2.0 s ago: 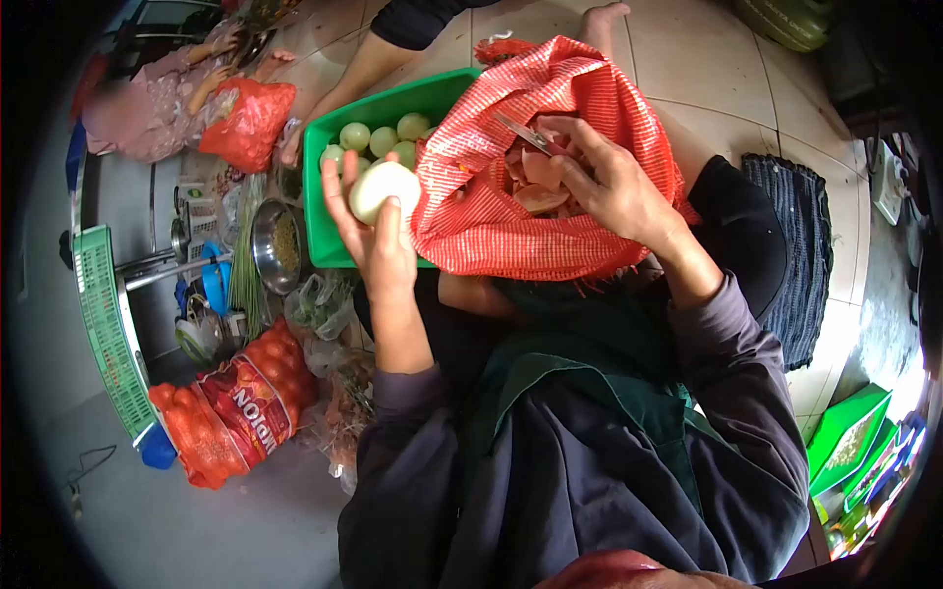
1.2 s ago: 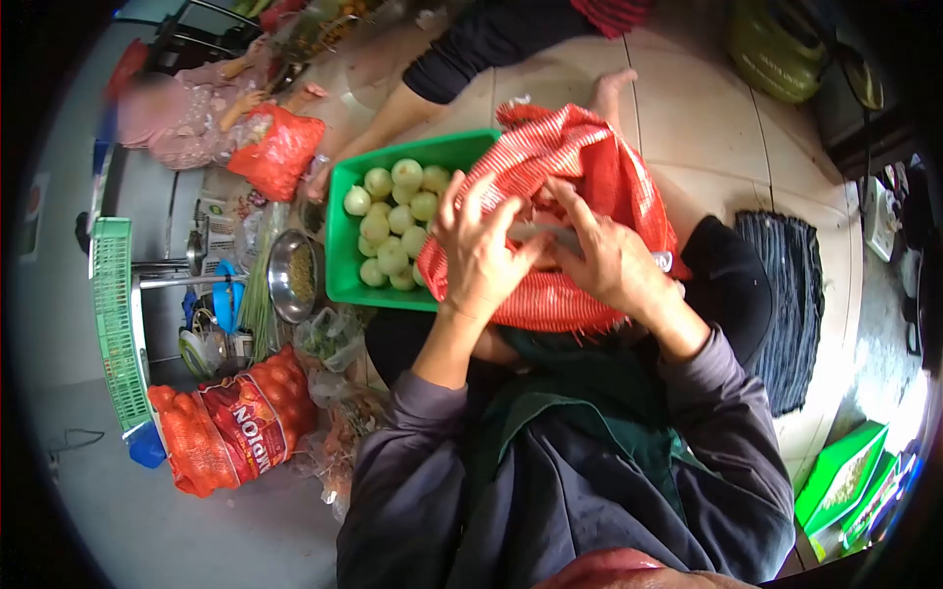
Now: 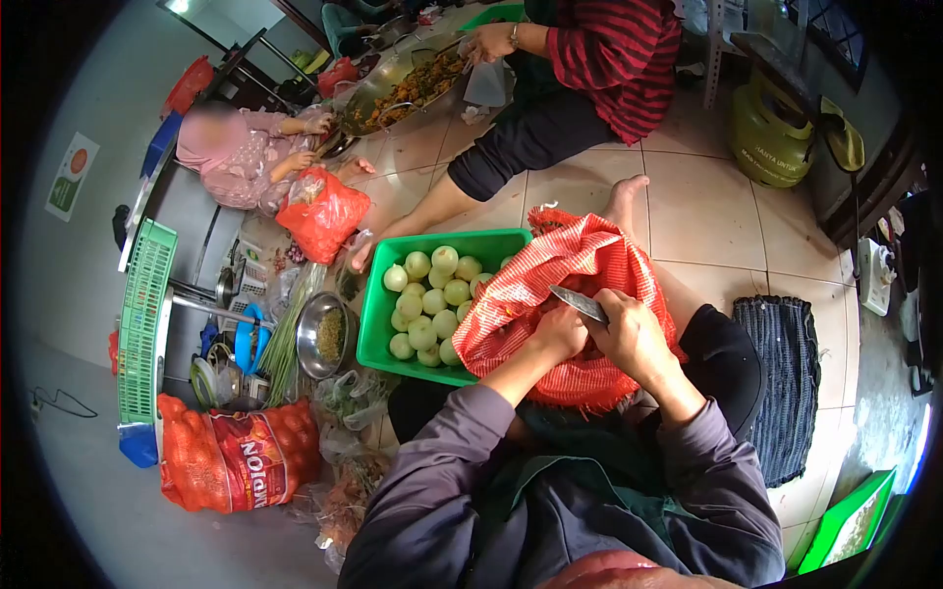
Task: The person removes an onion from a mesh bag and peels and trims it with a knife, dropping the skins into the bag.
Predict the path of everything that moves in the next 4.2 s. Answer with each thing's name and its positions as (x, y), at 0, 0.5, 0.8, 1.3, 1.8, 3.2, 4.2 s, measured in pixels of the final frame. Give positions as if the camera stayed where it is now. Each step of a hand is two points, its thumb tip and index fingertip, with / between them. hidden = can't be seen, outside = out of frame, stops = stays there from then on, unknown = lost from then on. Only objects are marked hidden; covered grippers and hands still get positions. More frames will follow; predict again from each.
small kitchen knife: (586, 306) (581, 305) (587, 301) (576, 312) (575, 315) (569, 314) (568, 318)
left hand: (590, 322)/(592, 312) (599, 337)/(607, 321) (603, 310)/(607, 287) (609, 326)/(614, 305) (579, 352)/(585, 335) (603, 348)/(610, 332) (587, 352)/(595, 340)
right hand: (595, 321)/(599, 308) (600, 318)/(597, 303) (596, 314)/(593, 297) (585, 322)/(584, 306) (583, 326)/(582, 308) stops

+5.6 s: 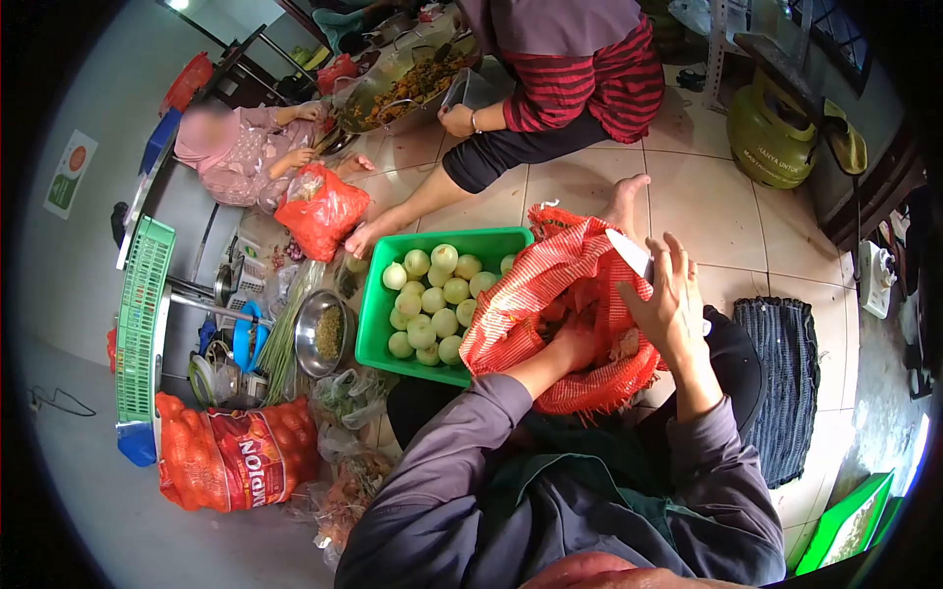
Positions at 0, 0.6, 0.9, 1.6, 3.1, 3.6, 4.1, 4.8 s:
small kitchen knife: (637, 259) (646, 264) (676, 256) (701, 259) (715, 276) (697, 265) (710, 267) (542, 372)
red striped mesh bag: (567, 312) (573, 310) (590, 315) (603, 311) (606, 311) (601, 315) (601, 308) (575, 328)
left hand: (608, 340)/(613, 303) (587, 358)/(594, 348) (596, 372)/(597, 369) (613, 341)/(608, 330) (622, 351)/(634, 334) (599, 365)/(610, 350) (607, 297)/(600, 259) (579, 301)/(581, 271)
right hand: (627, 282)/(660, 234) (643, 290)/(645, 249) (652, 297)/(649, 255) (671, 294)/(671, 239) (679, 315)/(673, 254) (673, 306)/(667, 252) (674, 307)/(668, 247) (566, 386)/(550, 331)

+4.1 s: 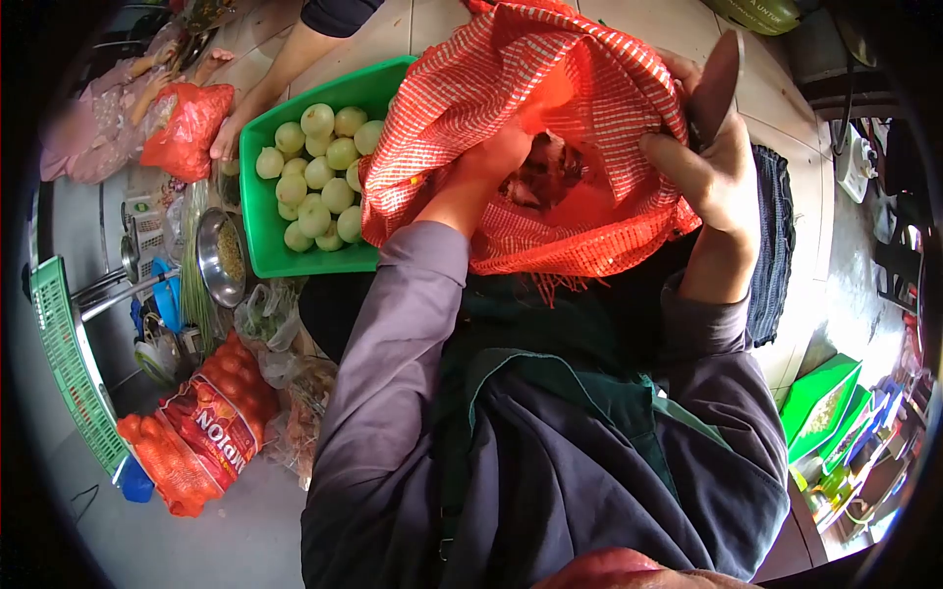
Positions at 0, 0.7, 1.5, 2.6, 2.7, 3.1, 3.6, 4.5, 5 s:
small kitchen knife: (715, 94) (451, 263) (664, 80) (655, 75) (654, 80) (472, 244) (464, 274) (532, 264) (519, 118)
red striped mesh bag: (530, 143) (496, 174) (498, 138) (513, 140) (505, 143) (477, 182) (475, 186) (492, 180) (501, 172)
left hand: (536, 126)/(520, 79) (497, 135)/(495, 97) (503, 95)/(507, 65) (503, 116)/(504, 90) (503, 117)/(506, 91) (428, 91)/(423, 67) (440, 96)/(425, 71) (501, 97)/(489, 67) (529, 120)/(525, 89)
right hand: (656, 147)/(639, 55) (494, 275)/(452, 197) (610, 118)/(611, 44) (638, 103)/(640, 47) (638, 107)/(640, 49) (508, 269)/(472, 204) (513, 292)/(475, 229) (534, 282)/(484, 224) (529, 145)/(517, 111)

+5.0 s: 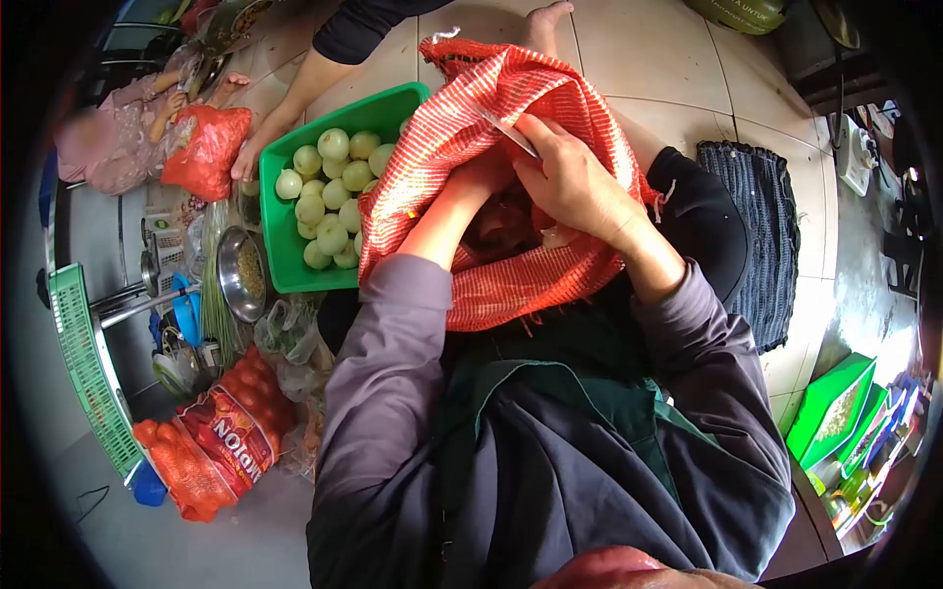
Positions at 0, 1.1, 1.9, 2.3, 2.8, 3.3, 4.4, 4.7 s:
small kitchen knife: (516, 137) (547, 106) (534, 117) (531, 122) (517, 133) (518, 135) (527, 122) (528, 121)
red striped mesh bag: (504, 188) (514, 158) (521, 164) (517, 175) (519, 183) (523, 171) (520, 161) (517, 169)
large brown-skinned onion: hidden (540, 133) (536, 144) (535, 151) (524, 160) (526, 159) (531, 148) (532, 148)
left hand: (529, 138)/(524, 109) (496, 159)/(495, 122) (525, 151)/(528, 137) (504, 207)/(509, 162) (530, 228)/(534, 208) (525, 169)/(523, 146) (525, 135)/(519, 113) (534, 199)/(538, 161)
right hand: (525, 161)/(513, 130) (530, 164)/(548, 105) (532, 177)/(540, 108) (527, 178)/(538, 118) (521, 189)/(527, 122) (522, 182)/(533, 128) (527, 177)/(538, 111) (528, 173)/(538, 112)

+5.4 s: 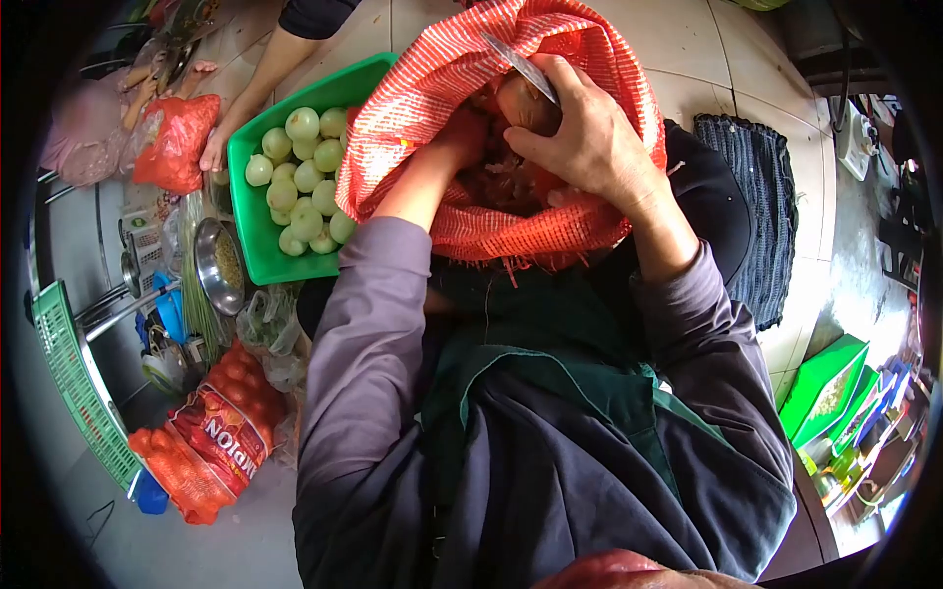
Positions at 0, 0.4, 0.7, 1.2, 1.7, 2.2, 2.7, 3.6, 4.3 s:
small kitchen knife: (528, 72) (524, 72) (526, 70) (534, 64) (534, 92) (523, 112) (494, 135) (459, 130) (459, 115)
red striped mesh bag: (501, 133) (500, 130) (505, 132) (482, 128) (490, 134) (515, 132) stops
large brown-skinned onion: (528, 103) (522, 102) (526, 100) (529, 89) (510, 122) (482, 137) (413, 133) stops
left hand: (498, 117)/(497, 95) (499, 92)/(497, 78) (521, 105)/(521, 79) (491, 79)/(493, 75) (496, 139)/(499, 99) (469, 151)/(455, 98) (324, 166)/(390, 80) (425, 146)/(377, 106) (427, 147)/(369, 107)
right hand: (520, 132)/(536, 63) (516, 134)/(527, 64) (520, 128)/(532, 62) (523, 125)/(536, 52) (519, 170)/(506, 80) (503, 189)/(481, 81) (541, 175)/(500, 85) (489, 166)/(478, 97) (489, 151)/(462, 104)

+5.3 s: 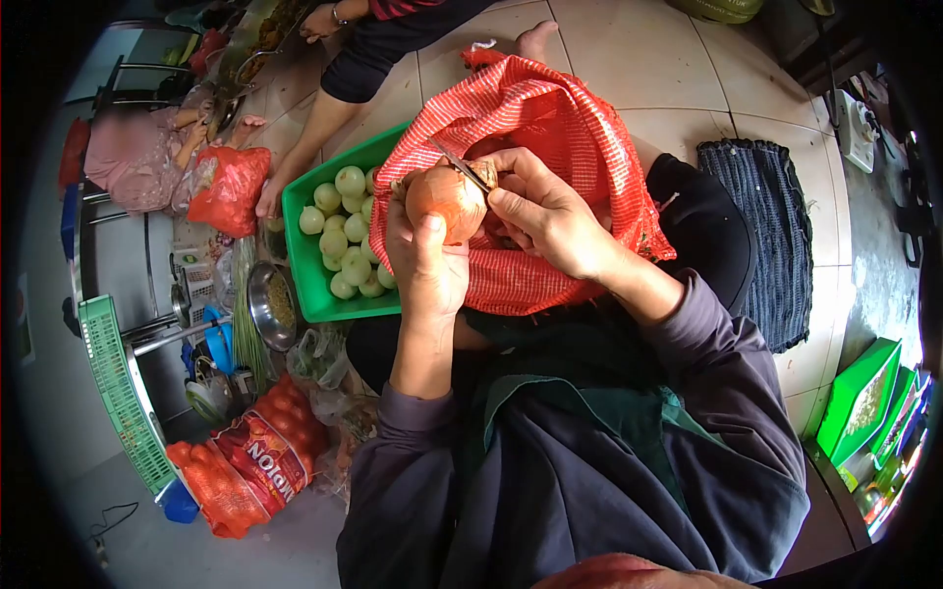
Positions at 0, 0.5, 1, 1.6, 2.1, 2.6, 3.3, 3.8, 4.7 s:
small kitchen knife: (469, 172) (454, 189) (465, 168) (504, 138) (525, 142) (466, 232) (458, 209) (473, 163) (503, 136)
large brown-skinned onion: (445, 203) (434, 210) (443, 217) (429, 233) (404, 235) (449, 207) (449, 209) (467, 223) (418, 228)
left hand: (427, 213)/(422, 171) (398, 208)/(432, 166) (401, 213)/(435, 173) (352, 230)/(419, 175) (343, 219)/(406, 181) (422, 207)/(434, 168) (450, 209)/(442, 175) (446, 223)/(450, 182) (371, 238)/(405, 184)
right hand: (490, 192)/(479, 172) (495, 210)/(482, 176) (498, 197)/(492, 165) (525, 155)/(517, 133) (536, 154)/(528, 129) (497, 244)/(465, 184) (489, 231)/(472, 190) (498, 183)/(492, 163) (524, 160)/(518, 134)

